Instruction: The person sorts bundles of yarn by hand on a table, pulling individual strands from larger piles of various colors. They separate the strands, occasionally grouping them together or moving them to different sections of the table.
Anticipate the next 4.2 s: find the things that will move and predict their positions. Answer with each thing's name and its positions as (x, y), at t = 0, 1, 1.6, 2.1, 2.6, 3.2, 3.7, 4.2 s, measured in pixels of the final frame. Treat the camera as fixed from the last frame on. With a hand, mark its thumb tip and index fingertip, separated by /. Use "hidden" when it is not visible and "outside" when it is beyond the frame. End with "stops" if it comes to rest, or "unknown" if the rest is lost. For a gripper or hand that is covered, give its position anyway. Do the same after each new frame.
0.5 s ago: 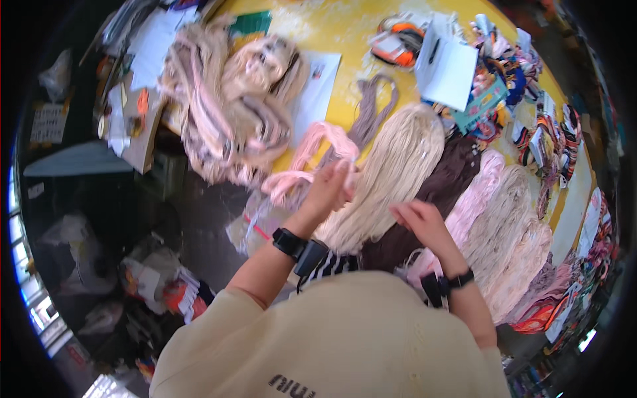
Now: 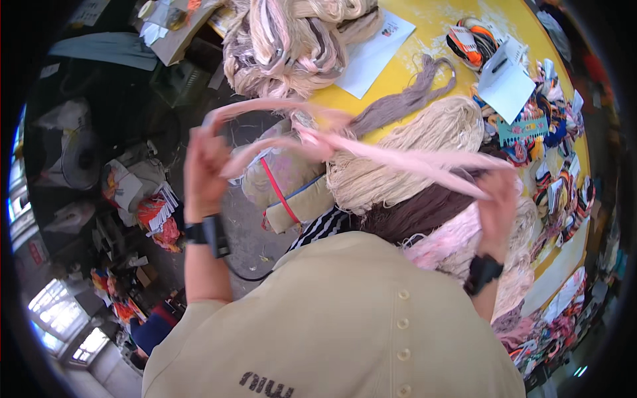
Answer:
pink yarn skein: (333, 142) (481, 105) (464, 166) (454, 167) (378, 211) (499, 179) (492, 215) (484, 182)
gray-mauve yarn skein: (396, 102) (384, 118) (393, 126) (393, 128) (437, 195) (483, 164) (485, 207) (483, 203)
left hand: (203, 131)/(227, 119) (322, 154)/(329, 167) (405, 163)/(402, 166) (417, 159)/(410, 160) (137, 196)/(145, 193) (411, 178)/(415, 186) (388, 163)/(391, 169) (352, 178)/(358, 189)
right hand: (514, 179)/(512, 184) (430, 78)/(440, 79) (434, 189)/(433, 179) (437, 188)/(438, 186) (580, 270)/(584, 268) (460, 150)/(462, 145) (457, 161)/(457, 159) (449, 137)/(457, 133)

